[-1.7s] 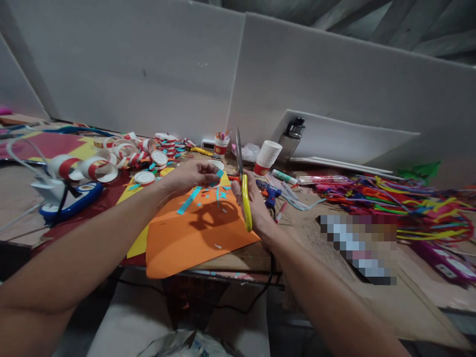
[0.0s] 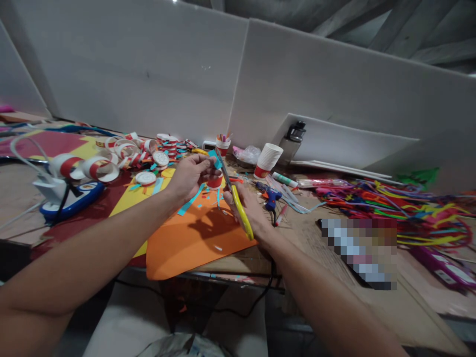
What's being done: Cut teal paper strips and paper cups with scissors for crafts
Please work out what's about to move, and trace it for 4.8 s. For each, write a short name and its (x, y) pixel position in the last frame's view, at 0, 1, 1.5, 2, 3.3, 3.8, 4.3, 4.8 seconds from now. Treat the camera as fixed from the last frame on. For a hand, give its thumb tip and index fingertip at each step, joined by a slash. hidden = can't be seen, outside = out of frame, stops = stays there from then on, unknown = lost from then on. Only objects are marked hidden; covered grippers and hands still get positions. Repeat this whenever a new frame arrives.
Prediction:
right hand: (221, 195)/(222, 192) (220, 196)/(227, 201) stops

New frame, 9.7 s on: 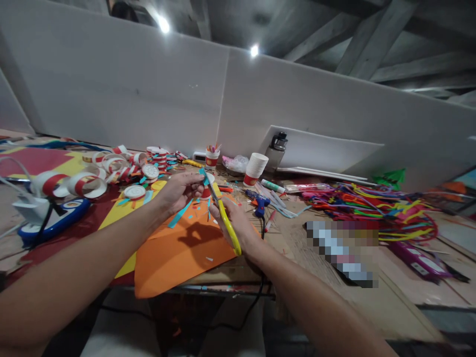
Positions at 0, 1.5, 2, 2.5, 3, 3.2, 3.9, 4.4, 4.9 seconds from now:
yellow and red handled scissors: (221, 206) (225, 201) (225, 201) (224, 201) (224, 202) (224, 202) (223, 203) (223, 203) (242, 186)
short teal paper piece: (204, 178) (210, 178) (209, 178) (210, 179) (208, 180) (207, 179) (207, 179) (207, 179) (216, 189)
left hand: (204, 178)/(204, 179) (213, 185)/(210, 180) (215, 186)/(210, 181) (216, 186)/(211, 182) (214, 181)/(210, 184) (212, 181)/(210, 183) (213, 182)/(209, 183) (214, 181)/(209, 183) (219, 189)/(214, 197)
right hand: (209, 210)/(216, 215) (215, 203)/(218, 208) (214, 204)/(220, 210) (213, 204)/(220, 211) (212, 204)/(219, 211) (212, 204)/(218, 210) (212, 206)/(217, 211) (212, 207)/(218, 212) (223, 195)/(232, 184)

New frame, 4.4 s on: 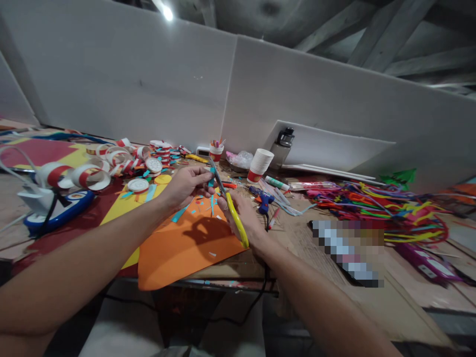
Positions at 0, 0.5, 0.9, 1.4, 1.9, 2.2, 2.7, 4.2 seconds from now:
yellow and red handled scissors: (228, 198) (247, 182) (249, 182) (246, 183) (231, 195) stops
short teal paper piece: (212, 174) (221, 184) (224, 196) (219, 184) (213, 173) stops
left hand: (218, 176)/(214, 178) (224, 184)/(218, 192) (228, 196)/(223, 202) (226, 196)/(221, 199) (215, 175)/(212, 177) stops
right hand: (216, 202)/(222, 207) (228, 190)/(237, 180) (230, 190)/(238, 179) (227, 191)/(237, 181) (217, 199)/(221, 197) (216, 201)/(222, 204) stops

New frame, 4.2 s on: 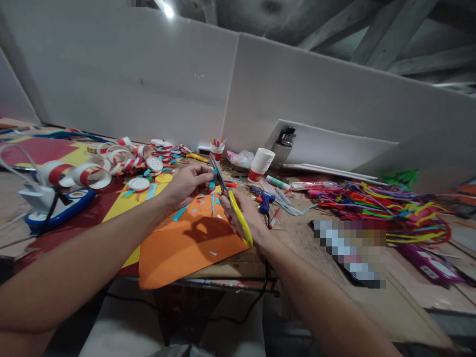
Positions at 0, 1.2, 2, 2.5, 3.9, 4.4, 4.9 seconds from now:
yellow and red handled scissors: (230, 195) hidden (237, 195) (243, 185) (244, 186) (235, 188) (230, 197)
long teal paper strip: (181, 211) (181, 211) (182, 176) (216, 181) (214, 172) (204, 156) (194, 149)
left hand: (218, 176)/(212, 177) (197, 199)/(185, 196) (188, 171)/(185, 172) (218, 170)/(209, 173) (217, 176)/(212, 177) (209, 165)/(206, 167) (202, 158)/(195, 161)

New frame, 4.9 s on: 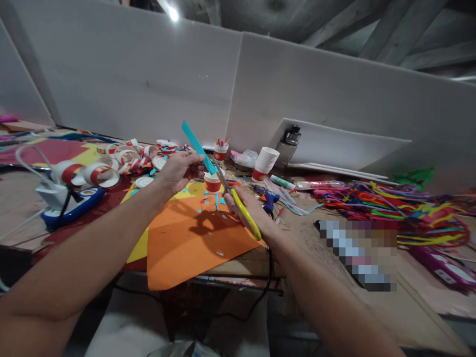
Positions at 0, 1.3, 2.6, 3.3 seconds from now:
long teal paper strip: (199, 148) (201, 148) (207, 155) (210, 163)
left hand: (206, 157)/(199, 160) (209, 158)/(204, 162) (212, 162)/(210, 165) (211, 162)/(210, 165)

